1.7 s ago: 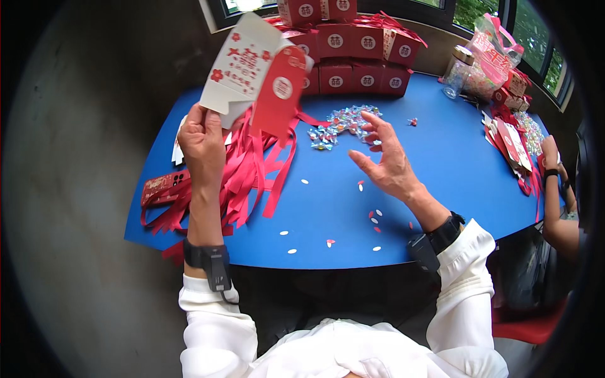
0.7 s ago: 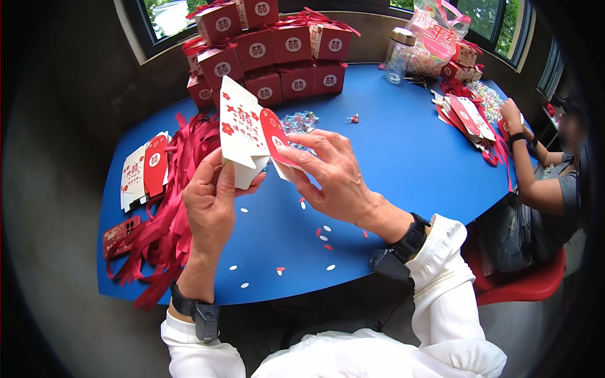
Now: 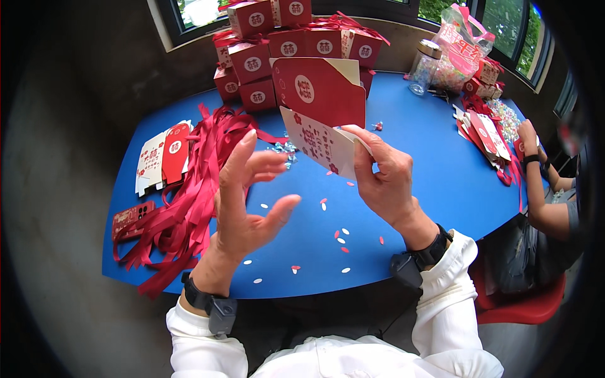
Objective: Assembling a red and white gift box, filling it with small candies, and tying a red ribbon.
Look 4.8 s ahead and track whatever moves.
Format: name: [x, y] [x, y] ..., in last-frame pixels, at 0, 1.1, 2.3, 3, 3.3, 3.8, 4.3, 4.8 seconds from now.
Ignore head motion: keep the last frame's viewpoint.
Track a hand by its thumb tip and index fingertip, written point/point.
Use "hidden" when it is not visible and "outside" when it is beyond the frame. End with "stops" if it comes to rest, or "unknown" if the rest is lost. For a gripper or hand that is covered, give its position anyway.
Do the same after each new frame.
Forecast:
red and white gift box: [320, 112] [300, 175] [315, 174] [315, 193] [316, 195] [313, 193] [301, 204] [297, 195]
left hand: [298, 194]/[249, 131] [292, 210]/[255, 118] [302, 226]/[280, 129] [284, 221]/[301, 157] [281, 205]/[299, 150] [288, 190]/[298, 148] [290, 187]/[285, 149] [309, 214]/[294, 199]
right hand: [354, 145]/[344, 125] [328, 182]/[322, 171] [395, 161]/[365, 114] [327, 187]/[336, 173] [329, 186]/[329, 157] [324, 186]/[326, 172] [319, 195]/[308, 184] [322, 189]/[309, 187]

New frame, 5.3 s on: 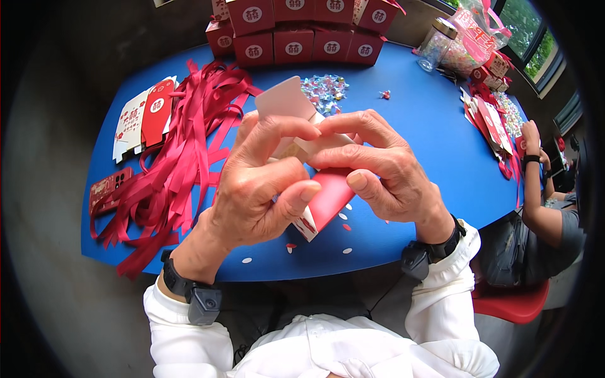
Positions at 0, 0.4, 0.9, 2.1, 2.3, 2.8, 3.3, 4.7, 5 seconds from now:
red and white gift box: [307, 165] [304, 164] [321, 159] [344, 184] [345, 188] [342, 192] [332, 183] [361, 151] [370, 157]
left hand: [325, 190]/[297, 185] [327, 225]/[283, 112] [326, 230]/[312, 146] [322, 263]/[313, 118] [321, 265]/[315, 119] [323, 268]/[323, 121] [324, 259]/[312, 111] [320, 184]/[296, 95] [327, 203]/[327, 132]
right hand: [334, 182]/[319, 163] [326, 184]/[319, 158] [350, 153]/[339, 135] [350, 167]/[324, 137] [354, 166]/[328, 143] [348, 173]/[327, 148] [346, 190]/[319, 150] [369, 195]/[348, 163] [378, 206]/[360, 178]

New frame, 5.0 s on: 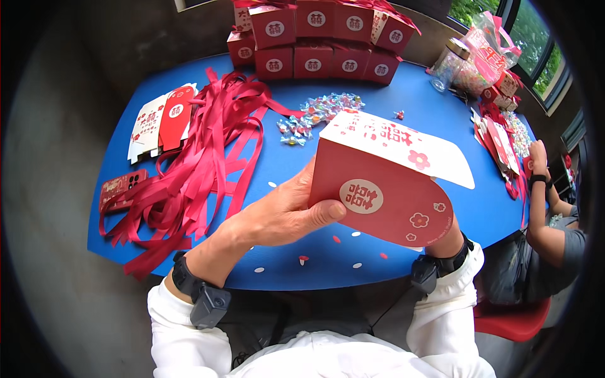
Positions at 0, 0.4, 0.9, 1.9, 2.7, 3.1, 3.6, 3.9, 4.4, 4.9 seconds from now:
red and white gift box: [388, 178] [369, 196] [326, 182] [219, 113] [214, 107] [224, 107] [218, 106] [249, 126] [279, 162] [280, 162]
bunch of small wrapped candies: [317, 113] [317, 113] [317, 113] [327, 109] [330, 112] [341, 105] [346, 113] [338, 123] [348, 131] [341, 130]
left hand: [347, 220]/[348, 151] [339, 249]/[338, 124] [299, 247]/[323, 181] [202, 150]/[219, 123] [196, 146]/[217, 117] [200, 144]/[220, 117] [192, 148]/[217, 114] [237, 174]/[243, 134] [269, 223]/[281, 158] [267, 208]/[274, 148]
right hand: [390, 224]/[376, 197] [373, 235]/[348, 204] [418, 93]/[405, 90] [308, 139]/[306, 133] [266, 143]/[255, 122] [301, 122]/[298, 93] [285, 133]/[272, 125] [312, 112]/[314, 92] [366, 122]/[367, 103] [367, 133]/[366, 116]

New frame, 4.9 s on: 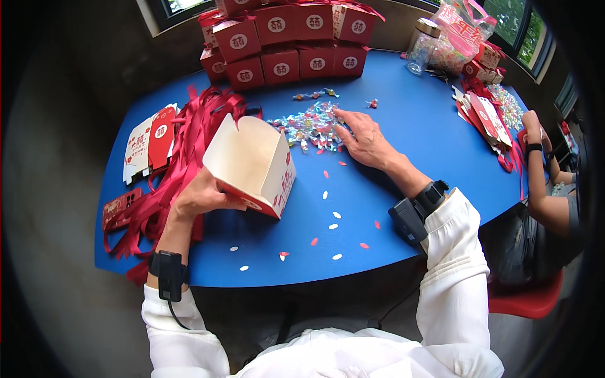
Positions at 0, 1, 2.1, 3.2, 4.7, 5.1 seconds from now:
red and white gift box: [251, 166] [261, 156] [254, 160] [263, 158] stops
bunch of small wrapped candies: [310, 128] [318, 124] [318, 124] [321, 126] [328, 138] [360, 155]
left hand: [245, 210]/[245, 154] [256, 214]/[247, 144] [248, 215]/[238, 144] [261, 214]/[242, 139] [257, 215]/[245, 144] [256, 214]/[245, 145]
right hand: [336, 126]/[334, 110] [312, 177]/[297, 127] [342, 123]/[340, 111] [345, 119]/[346, 122] [329, 150]/[325, 142] [347, 149]/[347, 144]

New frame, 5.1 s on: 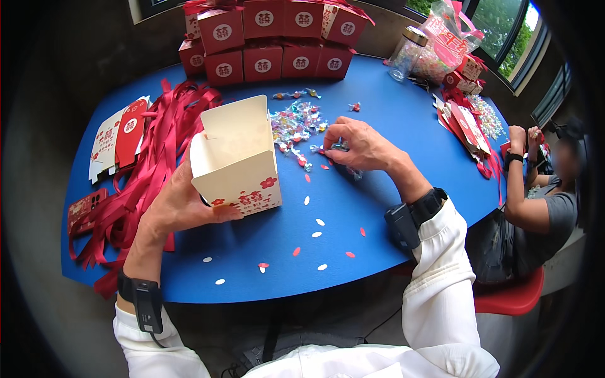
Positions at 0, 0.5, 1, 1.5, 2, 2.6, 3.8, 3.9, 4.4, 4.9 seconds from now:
bunch of small wrapped candies: [342, 159] [348, 171] [348, 171] [348, 171] [348, 171] [354, 173] [353, 181] stops
right hand: [329, 152]/[329, 146] [334, 119]/[323, 110] [335, 133]/[313, 116] [333, 136]/[309, 111] [313, 140]/[307, 117] [334, 157]/[337, 142] [309, 158]/[304, 145] [312, 162]/[308, 148] [340, 167]/[340, 155] [307, 140]/[291, 124]

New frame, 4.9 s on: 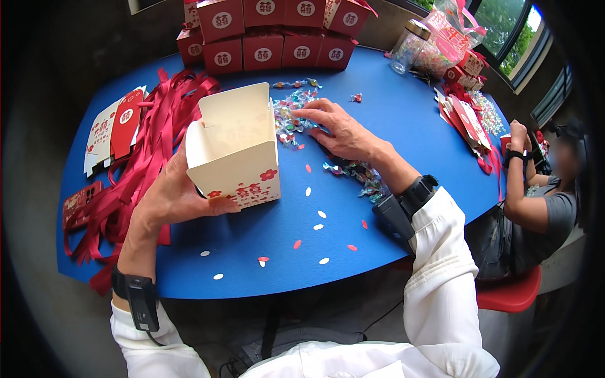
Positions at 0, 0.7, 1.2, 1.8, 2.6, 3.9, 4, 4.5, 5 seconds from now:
left hand: [229, 214]/[219, 130] [228, 217]/[216, 135] [228, 215]/[218, 133] [226, 212]/[216, 141] [226, 213]/[220, 153] [222, 211]/[218, 150] [223, 210]/[219, 150] [222, 209]/[215, 142] [226, 208]/[219, 137]
right hand: [308, 130]/[292, 113] [311, 128]/[310, 123] [335, 133]/[334, 127] [296, 139]/[285, 120] [292, 143]/[285, 131] [301, 146]/[286, 136] [305, 146]/[288, 138] [317, 140]/[312, 140] [368, 217]/[345, 138]

